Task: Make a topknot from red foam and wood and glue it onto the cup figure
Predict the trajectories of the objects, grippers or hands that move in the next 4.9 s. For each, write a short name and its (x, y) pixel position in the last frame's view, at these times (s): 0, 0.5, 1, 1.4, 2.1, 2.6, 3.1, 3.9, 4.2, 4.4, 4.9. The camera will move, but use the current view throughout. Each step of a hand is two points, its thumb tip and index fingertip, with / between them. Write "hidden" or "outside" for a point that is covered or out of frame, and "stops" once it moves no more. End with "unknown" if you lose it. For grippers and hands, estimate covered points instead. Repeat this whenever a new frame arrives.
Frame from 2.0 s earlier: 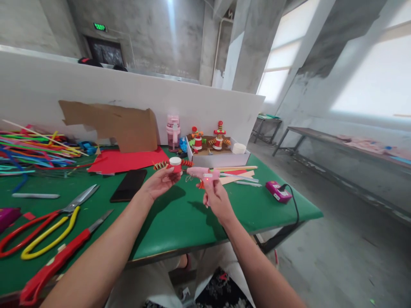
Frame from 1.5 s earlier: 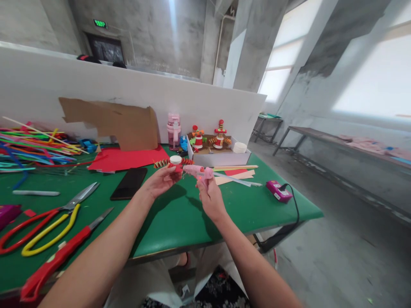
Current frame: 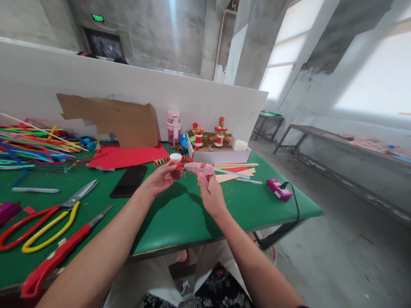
pink hot glue gun: (203, 169) (203, 170) (203, 169) (203, 170) (203, 171) (206, 172) (206, 173) (259, 189) stops
red foam and wood topknot: (179, 167) (179, 167) (179, 167) (179, 167) (179, 168) (179, 167) (178, 167) (168, 161) (163, 157) (163, 160) (165, 167)
left hand: (179, 167)/(178, 163) (178, 167)/(178, 164) (179, 167)/(178, 163) (179, 167)/(179, 164) (179, 168)/(179, 164) (177, 168)/(178, 165) (177, 168)/(178, 164) (167, 160)/(168, 158) (161, 156)/(168, 155) (160, 159)/(168, 157) (161, 166)/(167, 162)
right hand: (199, 177)/(199, 170) (200, 176)/(200, 172) (200, 177)/(199, 172) (200, 177)/(200, 173) (200, 177)/(200, 173) (203, 175)/(202, 178) (204, 175)/(204, 179) (251, 190)/(255, 195) (254, 187)/(257, 194) (218, 162)/(214, 168) (180, 152)/(175, 153)

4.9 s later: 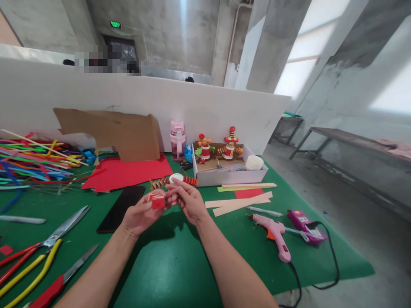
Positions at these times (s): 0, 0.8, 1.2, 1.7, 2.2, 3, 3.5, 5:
red and white cup figure with coiled arms: (176, 182) (175, 188) (177, 209) stops
red foam and wood topknot: (157, 201) (141, 186) (158, 193) (174, 191) (174, 196) (174, 197) (175, 197) (179, 196)
left hand: (152, 202)/(162, 193) (139, 186)/(144, 178) (166, 201)/(163, 186) (182, 198)/(176, 189) (182, 202)/(179, 198) (180, 201)/(179, 199) (179, 202)/(180, 198) (162, 197)/(175, 186)
right hand: (177, 184)/(172, 180) (171, 192)/(179, 182) (171, 217)/(180, 196) (168, 215)/(179, 201) (169, 214)/(179, 202) (170, 214)/(179, 202) (169, 213)/(179, 201) (178, 199)/(175, 190)

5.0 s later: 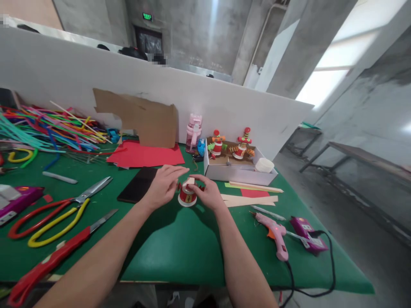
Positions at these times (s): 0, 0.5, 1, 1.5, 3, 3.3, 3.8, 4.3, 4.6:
red and white cup figure with coiled arms: (187, 195) (188, 194) (188, 195) (188, 195) (188, 195) (188, 195) (189, 194) (189, 193) (191, 176)
red foam and wood topknot: (191, 182) (190, 183) (192, 185) (192, 185) (192, 185) (192, 185) (190, 182) (191, 182) (195, 164)
left hand: (176, 179)/(188, 172) (179, 186)/(193, 182) (187, 185)/(193, 184) (180, 188)/(192, 187) (182, 190)/(192, 188) (181, 190)/(194, 186) (169, 180)/(183, 167) (158, 174)/(169, 161) (158, 173)/(169, 162)
right hand: (189, 184)/(187, 177) (188, 186)/(188, 177) (186, 191)/(190, 182) (187, 192)/(189, 182) (186, 191)/(188, 184) (184, 191)/(188, 184) (181, 194)/(189, 179) (185, 195)/(193, 182) (186, 176)/(194, 170)

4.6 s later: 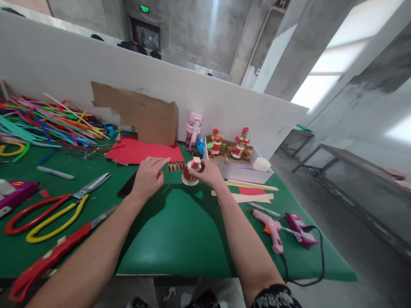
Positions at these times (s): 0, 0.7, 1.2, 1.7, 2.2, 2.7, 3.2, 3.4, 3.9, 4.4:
red and white cup figure with coiled arms: (192, 174) (184, 174) (184, 174) (185, 174) (185, 174) (185, 174) (186, 174) (186, 173) (184, 180) (181, 186)
red foam and wood topknot: (196, 162) (188, 162) (187, 162) (187, 162) (187, 162) (187, 162) (188, 163) (187, 162) (183, 166) (181, 174)
left hand: (160, 170)/(171, 159) (153, 165)/(164, 154) (157, 167)/(169, 160) (161, 171)/(172, 167) (167, 184)/(173, 178) (169, 180)/(172, 183) (168, 174)/(174, 175) (170, 174)/(177, 171) (173, 178)/(177, 171) (173, 173)/(177, 171)
right hand: (187, 174)/(194, 168) (186, 165)/(184, 155) (184, 162)/(184, 162) (195, 154)/(193, 162) (168, 194)/(169, 208) (175, 188)/(176, 200) (184, 174)/(194, 161) (182, 174)/(190, 166) (195, 182)/(190, 176) (188, 189)/(192, 181)

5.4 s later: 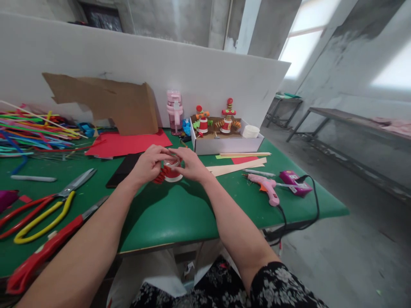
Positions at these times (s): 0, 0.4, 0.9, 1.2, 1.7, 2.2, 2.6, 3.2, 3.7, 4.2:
red and white cup figure with coiled arms: (172, 171) (173, 170) (173, 171) (173, 171) (174, 171) (173, 170) (173, 169) (174, 167) (178, 165) (173, 167)
red foam and wood topknot: (171, 160) (172, 158) (172, 160) (172, 160) (174, 159) (173, 158) (173, 155) (172, 154) (177, 151) (172, 154)
left hand: (160, 162)/(175, 161) (157, 154)/(170, 153) (161, 159)/(172, 161) (163, 161)/(173, 164) (167, 161)/(171, 166) (161, 158)/(171, 161) (153, 158)/(165, 152) (159, 164)/(164, 152) stops
right hand: (171, 168)/(164, 151) (170, 168)/(168, 155) (172, 166)/(173, 162) (173, 166)/(174, 164) (171, 167)/(174, 165) (172, 166)/(173, 160) (173, 169)/(178, 150) (175, 169)/(181, 152) (184, 165)/(182, 154) (186, 159)/(180, 156)

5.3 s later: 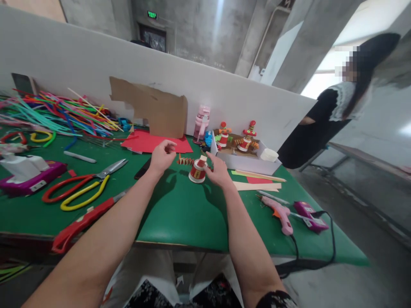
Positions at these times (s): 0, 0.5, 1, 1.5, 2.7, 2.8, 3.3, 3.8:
left hand: (174, 153)/(176, 146) (179, 152)/(175, 150) (179, 153)/(178, 152) (178, 153)/(178, 150) (178, 152)/(178, 145) (179, 152)/(178, 146) (173, 147)/(176, 144) (182, 151)/(184, 153)
right hand: (205, 166)/(205, 152) (214, 159)/(214, 158) (196, 170)/(202, 157) (203, 161)/(210, 151) (169, 198)/(173, 199) (169, 198)/(173, 199) (170, 199)/(172, 199) (168, 204)/(169, 206)

